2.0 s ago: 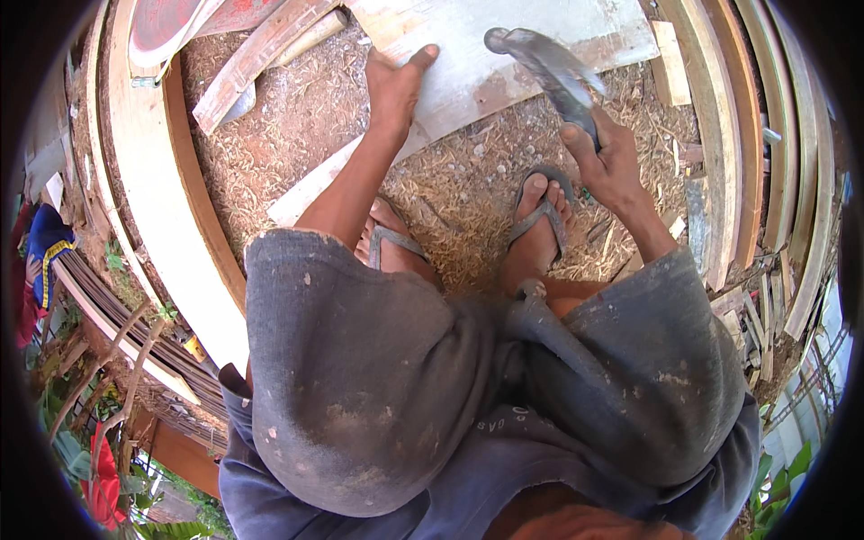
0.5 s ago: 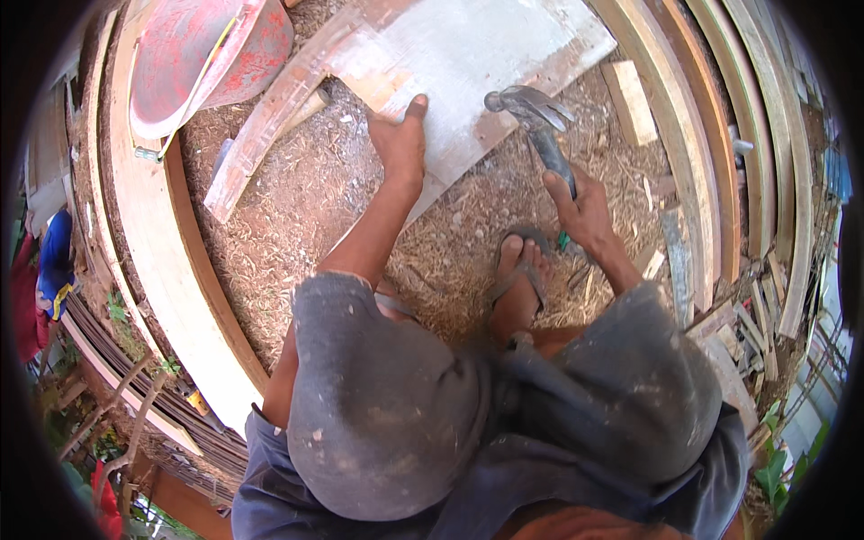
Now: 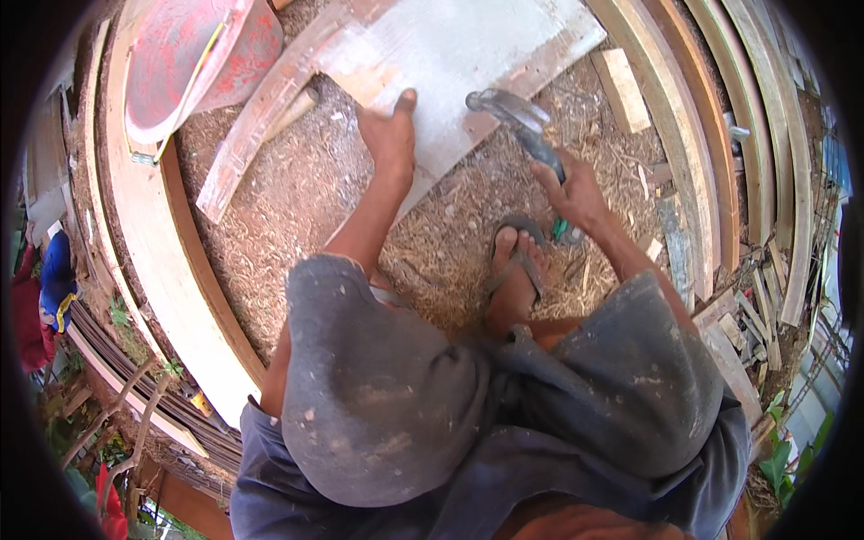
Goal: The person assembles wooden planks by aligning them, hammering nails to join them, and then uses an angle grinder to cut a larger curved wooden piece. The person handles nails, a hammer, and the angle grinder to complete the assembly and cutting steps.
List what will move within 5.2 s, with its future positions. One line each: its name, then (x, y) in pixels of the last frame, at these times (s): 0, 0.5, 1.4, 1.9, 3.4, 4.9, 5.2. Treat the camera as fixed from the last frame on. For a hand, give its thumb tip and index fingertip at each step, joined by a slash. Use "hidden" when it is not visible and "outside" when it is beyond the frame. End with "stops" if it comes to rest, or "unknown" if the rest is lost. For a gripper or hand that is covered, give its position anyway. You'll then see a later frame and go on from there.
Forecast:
claw hammer: (539, 148) (549, 147) (728, 214) (749, 218) (536, 259) (491, 241) (491, 239)
weathered grey wooden panel with two legs: (443, 70) (456, 63) (413, 75) (431, 68) (449, 69) stops
steel nail: hidden hidden hidden hidden hidden (367, 29) (328, 31)
left hand: (414, 101)/(383, 90) (424, 97)/(395, 86) (380, 105)/(356, 104) (402, 99)/(373, 97) (248, 39)/(251, 41) (368, 38)/(368, 39) (335, 31)/(340, 34)
right hand: (535, 171)/(544, 170) (547, 166)/(553, 159) (769, 287)/(724, 205) (692, 214)/(653, 157) (526, 257)/(533, 252) (495, 256)/(506, 248) (491, 258)/(504, 248)

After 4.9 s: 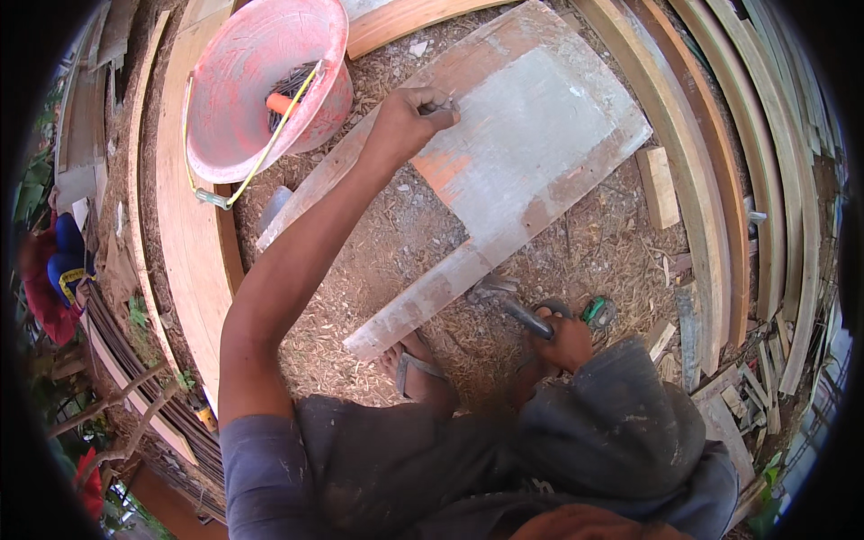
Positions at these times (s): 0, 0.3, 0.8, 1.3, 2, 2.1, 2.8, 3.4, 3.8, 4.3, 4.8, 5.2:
claw hammer: (527, 317) (528, 316) (527, 313) (543, 321) (570, 180) (569, 178) (557, 188) (588, 152) (537, 175) (672, 190) (783, 265) (730, 181)
steel nail: (447, 107) (407, 98) (479, 128) (489, 134) (482, 131) (483, 132) (485, 132) (492, 132) hidden hidden hidden hidden
left hand: (448, 118)/(448, 118) (416, 100)/(418, 103) (477, 135)/(474, 127) (485, 141)/(484, 134) (477, 139)/(480, 132) (477, 139)/(479, 133) (479, 139)/(484, 130) (454, 151)/(450, 152) (448, 153)/(446, 157) (447, 157)/(447, 166) (445, 159)/(442, 173) (448, 157)/(445, 178)
right hand: (529, 332)/(539, 324) (526, 334)/(538, 325) (526, 331)/(540, 325) (534, 337)/(542, 329) (562, 207)/(561, 211) (560, 206)/(559, 211) (549, 203)/(562, 212) (584, 175)/(579, 187) (558, 204)/(566, 205) (610, 221)/(598, 219) (766, 244)/(719, 174) (703, 226)/(645, 190)

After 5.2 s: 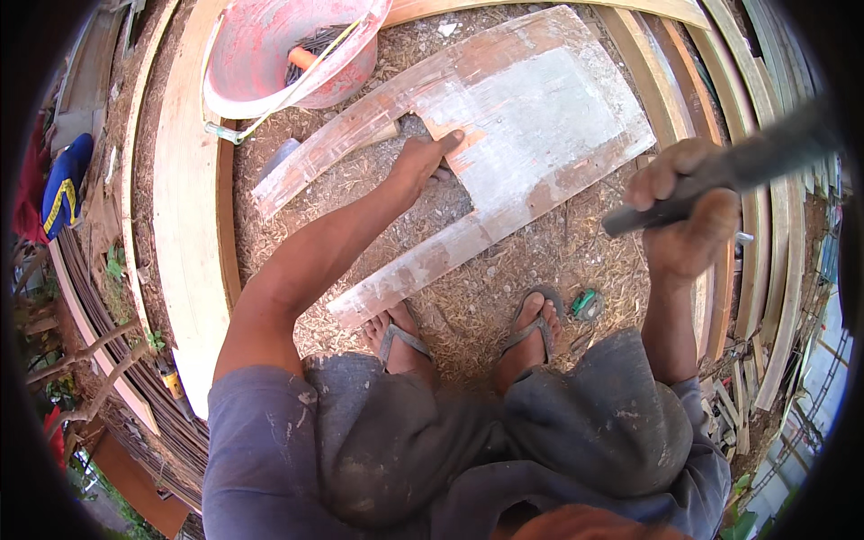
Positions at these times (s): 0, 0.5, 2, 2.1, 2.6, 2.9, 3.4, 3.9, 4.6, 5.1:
claw hammer: (736, 169) (590, 232) (599, 258) stops
weathered grey wooden panel with two legs: (513, 132) (521, 132) (620, 23) (626, 38) (645, 79) (574, 62) (776, 346) hidden hidden hidden
pink bucket of nails: (294, 49) (294, 49) (294, 49) (294, 49) (307, 23) (307, 27) (305, 27) (302, 30) (283, 17) (303, 13)
left hand: (464, 132)/(457, 154) (473, 172)/(455, 184) (246, 51)/(250, 55) (294, 25)/(280, 21) (367, 51)/(341, 16) (347, 51)/(330, 21) (334, 44)/(317, 16) (336, 46)/(314, 14) (358, 46)/(343, 21) (367, 58)/(361, 52)
right hand: (714, 199)/(661, 169) (583, 256)/(577, 272) unknown

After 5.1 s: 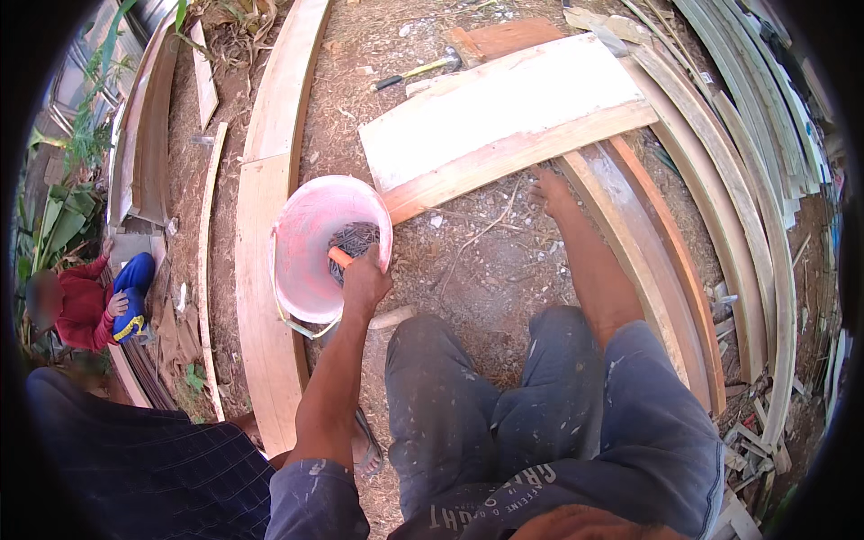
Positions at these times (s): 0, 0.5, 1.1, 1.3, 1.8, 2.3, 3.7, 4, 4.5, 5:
pink bucket of nails: (331, 250) (335, 244) (324, 241) (321, 239) (328, 247) (324, 251) (287, 308) stops
pink and white plywood panel with edge battens: (506, 119) (532, 136) (515, 123) (517, 122) (498, 180) (566, 206) (578, 529) (607, 519) outside outside
left hand: (382, 263)/(377, 257) (385, 266)/(382, 254) (381, 260)/(368, 258) (374, 255)/(360, 257) (383, 262)/(376, 249) (407, 272)/(394, 255) outside outside unknown
right hand: (533, 166)/(537, 174) (582, 103)/(588, 113) (490, 53)/(550, 49) (482, 51)/(546, 49) (523, 59)/(526, 42) (638, 131)/(621, 111) (736, 490)/(739, 461) (749, 483)/(764, 440) (726, 513)/(732, 477) outside/(664, 539)

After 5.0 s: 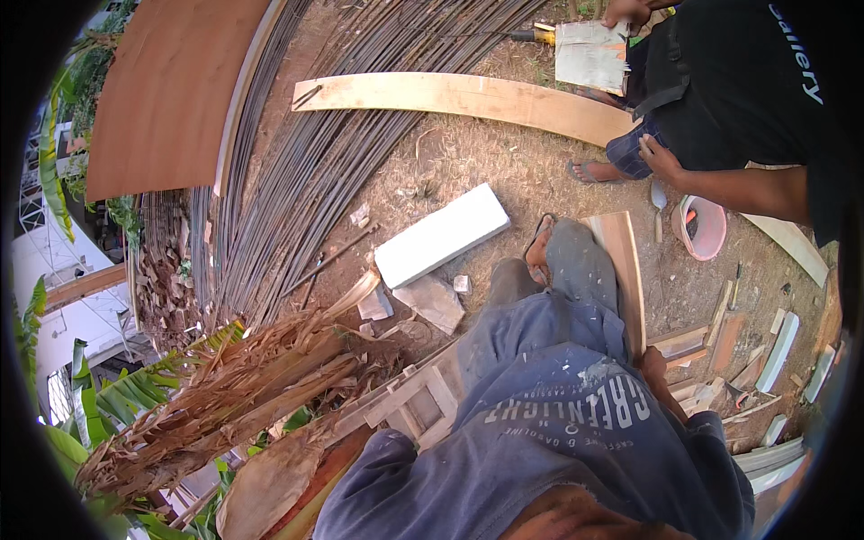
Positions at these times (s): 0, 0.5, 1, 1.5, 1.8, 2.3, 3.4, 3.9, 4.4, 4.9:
pink and white plywood panel with edge battens: (624, 290) (605, 257) (581, 225) (575, 179) (559, 139) (542, 91) outside outside (495, 7) (502, 7)
yellow angle grinder: (541, 34) (541, 34) (541, 34) (541, 34) (541, 34) (541, 34) (541, 34) (541, 34) (547, 39) (500, 36)
left hand: (423, 395)/(422, 389) (404, 393)/(403, 385) (371, 363)/(372, 352) (325, 301)/(334, 287) (294, 243)/(308, 227) (281, 143)/(300, 123) outside outside outside outside
right hand: (634, 358)/(645, 356) (628, 336)/(636, 336) (630, 240)/(641, 242) (624, 218)/(641, 223) (614, 191)/(634, 198) (493, 119)/(512, 127) outside (496, 13)/(500, 18) (540, 52)/(544, 66) (488, 55)/(491, 66)

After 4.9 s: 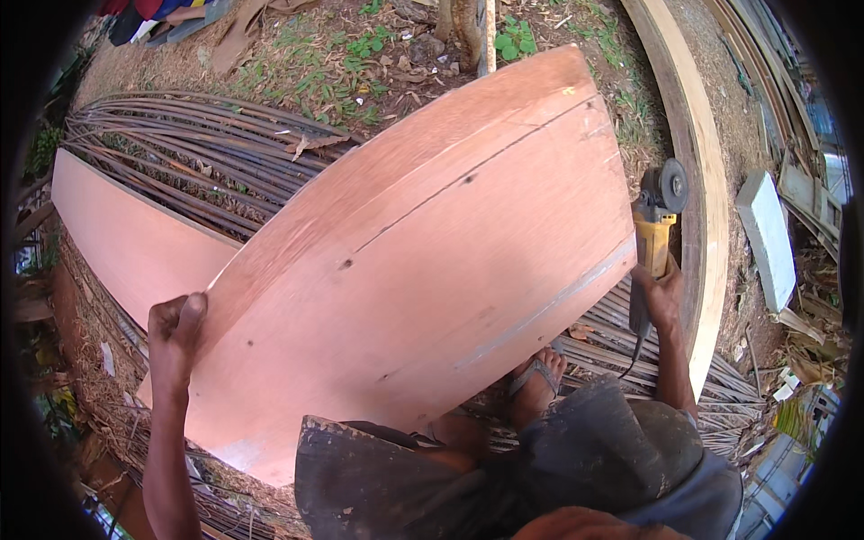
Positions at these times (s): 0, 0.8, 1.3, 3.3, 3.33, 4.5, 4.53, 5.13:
pink and white plywood panel with edge battens: (398, 277) (471, 196) (459, 202) stops
yellow angle grinder: (652, 243) (641, 259) (637, 230) (590, 185) (591, 184) (588, 176) stops
left hand: (201, 289)/(195, 331) (542, 293)/(535, 253) (578, 317)/(573, 266) (299, 243)/(260, 231) stops
right hand: (635, 264)/(645, 251) (621, 282)/(607, 274) (628, 230)/(591, 198) (567, 186)/(566, 178) (567, 186)/(567, 178) (564, 177)/(569, 173) stops

